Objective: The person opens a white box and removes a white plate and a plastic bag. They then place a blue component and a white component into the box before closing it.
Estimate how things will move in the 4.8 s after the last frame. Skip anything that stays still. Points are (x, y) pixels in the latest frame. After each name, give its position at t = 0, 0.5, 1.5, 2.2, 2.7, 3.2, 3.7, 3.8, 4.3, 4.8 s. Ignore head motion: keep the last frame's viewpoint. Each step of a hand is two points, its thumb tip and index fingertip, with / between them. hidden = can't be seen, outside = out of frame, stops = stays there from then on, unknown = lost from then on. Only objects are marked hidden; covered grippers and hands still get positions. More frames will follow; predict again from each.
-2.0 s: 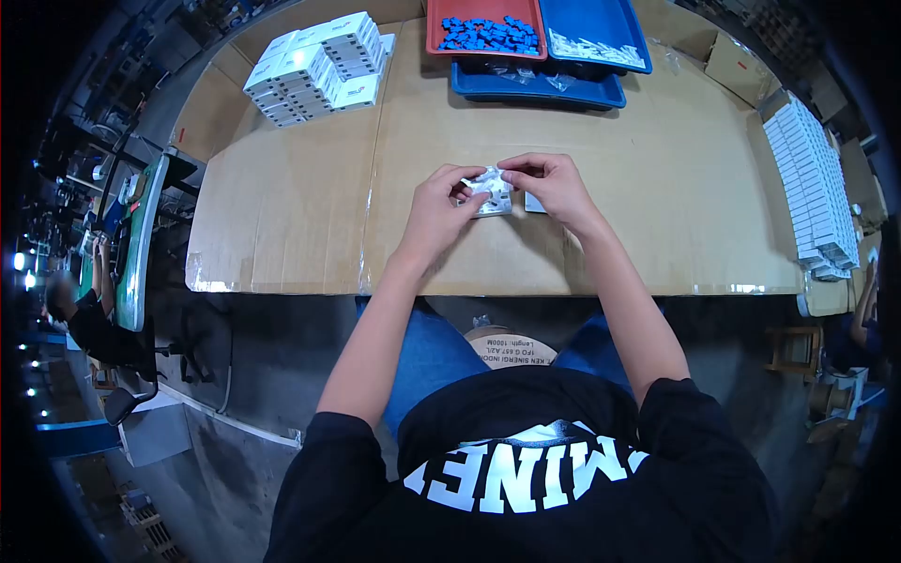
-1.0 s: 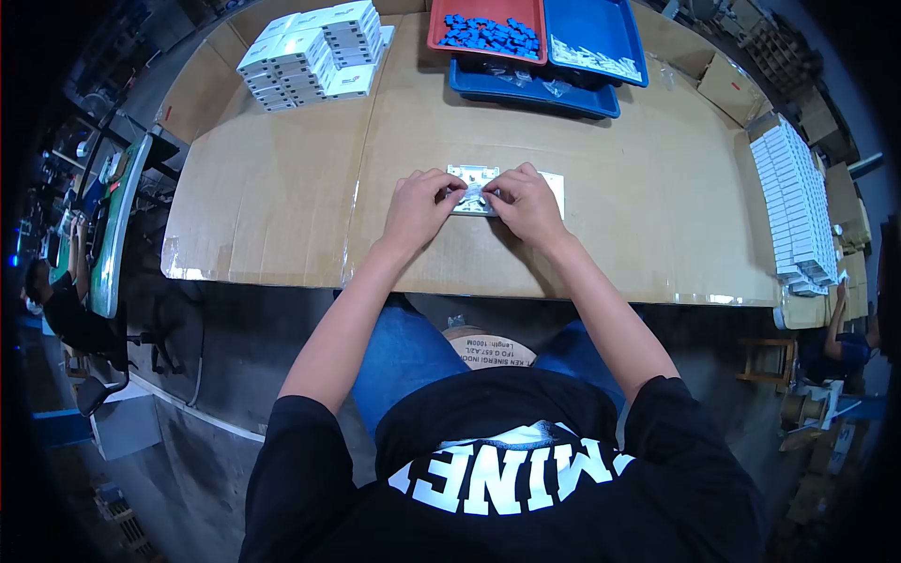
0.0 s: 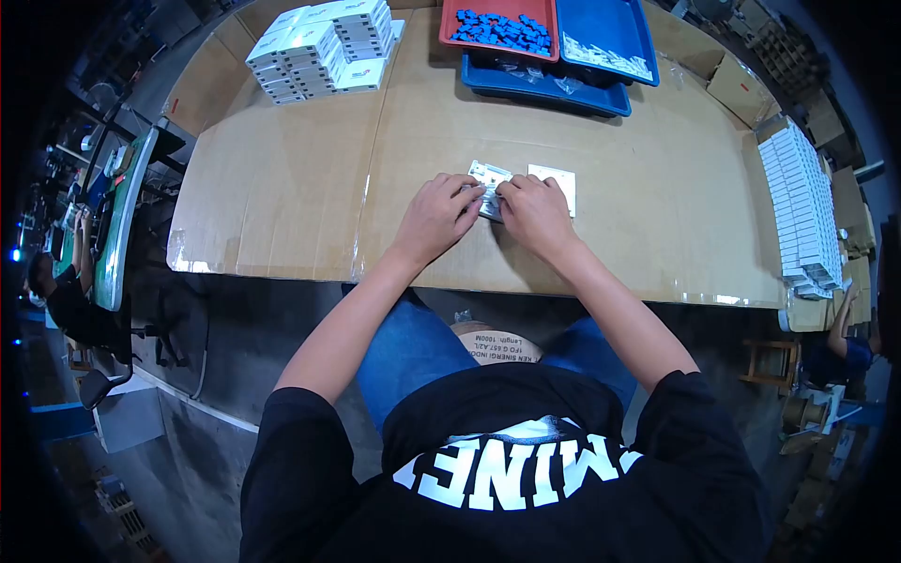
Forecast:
small blue component: hidden hidden hidden hidden hidden hidden hidden hidden outside (644, 40)
left hand: (480, 205)/(480, 191) (478, 206)/(478, 193) (479, 208)/(478, 194) (481, 207)/(478, 197) (481, 209)/(481, 199) (489, 217)/(479, 158) stops
right hand: (508, 206)/(506, 201) (505, 203)/(501, 197) (505, 204)/(503, 200) (512, 207)/(519, 201) (515, 210)/(511, 202) (537, 154)/(533, 145) (494, 14)/(491, 8) (477, 12)/(476, 6) (459, 6)/outside (679, 60)/(648, 23)

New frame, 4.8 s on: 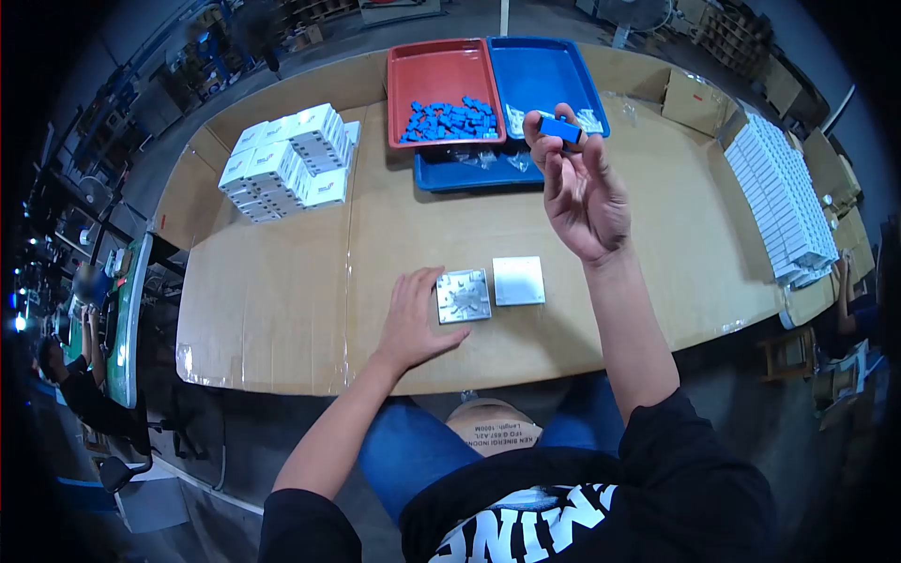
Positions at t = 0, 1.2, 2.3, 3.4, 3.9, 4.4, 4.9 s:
white plastic box base: (463, 296) (450, 299) (451, 289) (469, 369) (499, 379) stops
white square lid: (518, 280) (518, 280) (519, 289) (607, 298) (531, 349) (506, 355) (500, 363)
small clear plastic bag of parts: (463, 297) hidden (450, 291) (468, 365) (498, 374) stops
small blue component: (560, 129) (449, 286) (456, 270) (495, 386) (522, 395) stops
left hand: (461, 329)/(439, 271) (455, 324)/(430, 268) (454, 322)/(430, 272) (434, 355)/(479, 333) (464, 362)/(515, 354) stops
right hand: (600, 141)/(562, 105) (445, 291)/(442, 278) (525, 316)/(522, 287) (655, 296)/(605, 260) (542, 351)/(513, 324) (517, 368)/(495, 348) (510, 378)/(489, 359)

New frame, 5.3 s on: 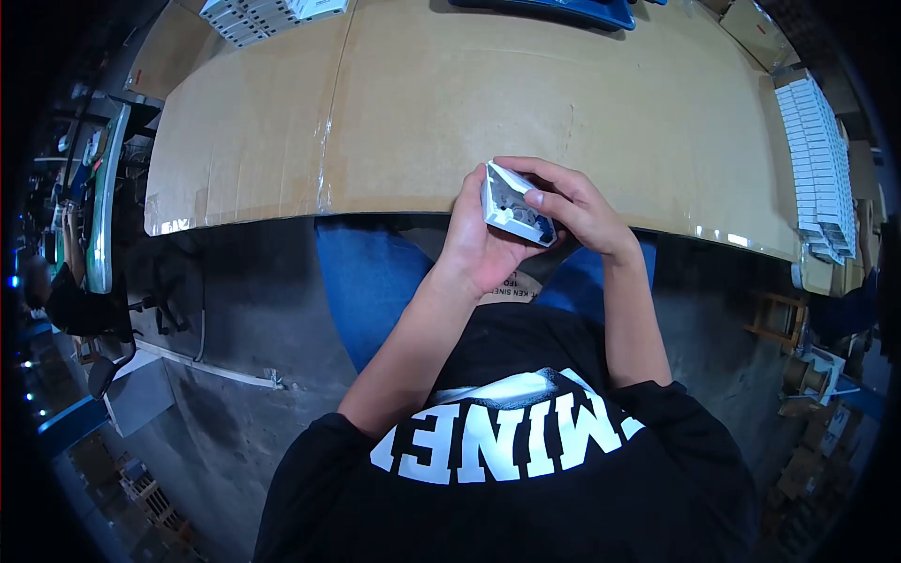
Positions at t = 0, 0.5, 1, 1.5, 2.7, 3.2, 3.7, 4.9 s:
white square lid: (514, 182) (515, 170) (516, 165) (513, 181) (537, 216) (574, 181) (534, 190) (529, 208)
small blue component: (542, 225) (545, 226) (543, 226) (545, 229) hidden (553, 237) (560, 237) hidden
left hand: (484, 167)/(534, 167) (491, 162)/(536, 170) (493, 160)/(536, 171) (489, 165)/(536, 174) (493, 173)/(540, 184) (482, 166)/(552, 183) (486, 174)/(547, 180) (489, 172)/(531, 186)
right hand: (525, 196)/(501, 164) (521, 177)/(505, 170) (526, 168)/(508, 171) (522, 195)/(504, 176) (535, 254)/(527, 187) (610, 174)/(559, 140) (548, 206)/(521, 174) (529, 229)/(514, 180)

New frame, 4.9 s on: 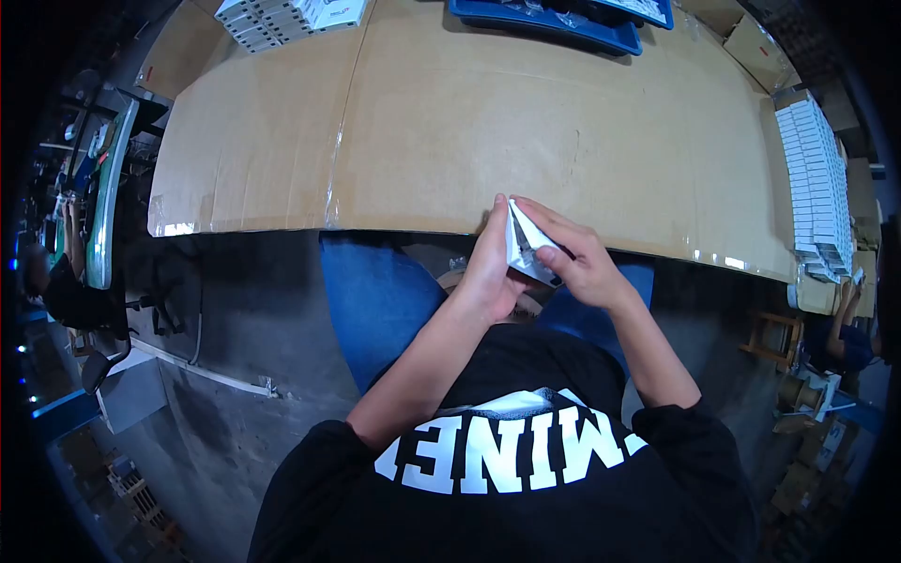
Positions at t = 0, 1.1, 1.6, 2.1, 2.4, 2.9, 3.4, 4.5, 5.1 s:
white plastic box base: (524, 251) (535, 275) (543, 253) (543, 255) (535, 256) (533, 251) (526, 246) (535, 249) (537, 250)
white square lid: (535, 234) (556, 276) (594, 223) (553, 223) (542, 230) (533, 217) (545, 218) (530, 217) (545, 219)
small blue component: hidden hidden (567, 280) (569, 276) (564, 279) (555, 273) (549, 270) (560, 268) (559, 271)
left hand: (497, 197)/(537, 211) (518, 219)/(562, 221) (500, 200)/(567, 225) (504, 207)/(557, 215) (501, 205)/(553, 216) stops
right hand: (534, 254)/(521, 206) (547, 342)/(539, 233) (639, 223)/(576, 174) (570, 243)/(540, 201) (547, 250)/(530, 208) (542, 230)/(525, 211) (551, 223)/(527, 204) (539, 228)/(522, 210) (559, 234)/(537, 206)

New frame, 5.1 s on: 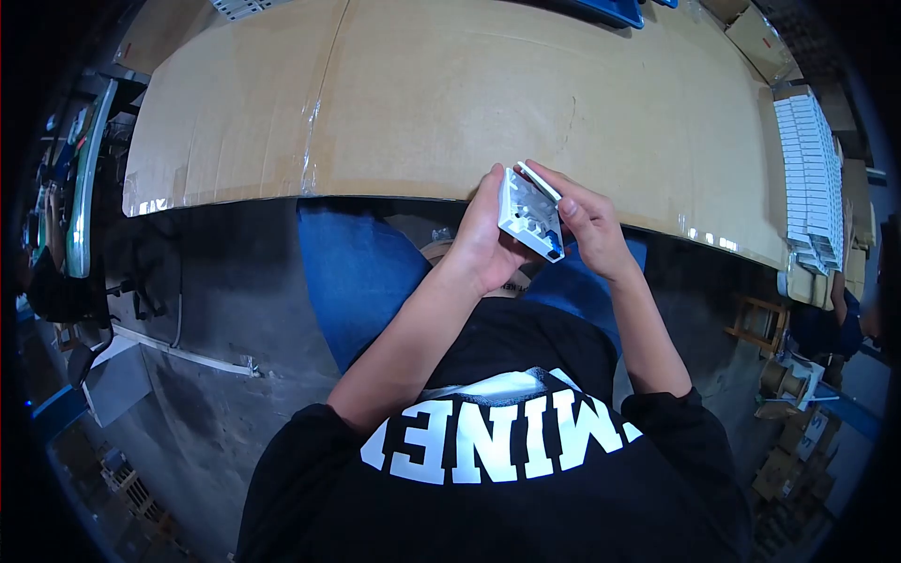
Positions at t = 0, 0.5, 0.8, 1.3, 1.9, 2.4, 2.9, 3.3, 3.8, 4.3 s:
white plastic box base: (529, 218) (531, 216) (533, 216) (516, 219) (516, 236) (546, 211) (555, 234) (545, 234) (514, 204) (552, 209)
white square lid: (541, 184) (538, 185) (538, 184) (535, 217) (534, 240) (550, 226) (559, 249) (547, 247) (529, 216) (543, 226)
small blue component: (553, 241) (555, 241) (554, 243) hidden hidden hidden hidden hidden hidden (544, 187)
left hand: (498, 168)/(543, 180) (499, 163)/(539, 179) (505, 162)/(541, 181) (496, 167)/(535, 174) (502, 168)/(545, 181) (561, 235)/(572, 184) (574, 263)/(582, 201) (557, 261)/(567, 205) (546, 213)/(536, 161) (539, 229)/(525, 184)
right hand: (557, 200)/(531, 170) (550, 199)/(528, 173) (548, 202)/(528, 174) (525, 244)/(520, 180) (520, 293)/(523, 196) (568, 237)/(575, 162) (585, 264)/(568, 214) (574, 257)/(561, 215) (527, 242)/(525, 205) (559, 235)/(565, 176)

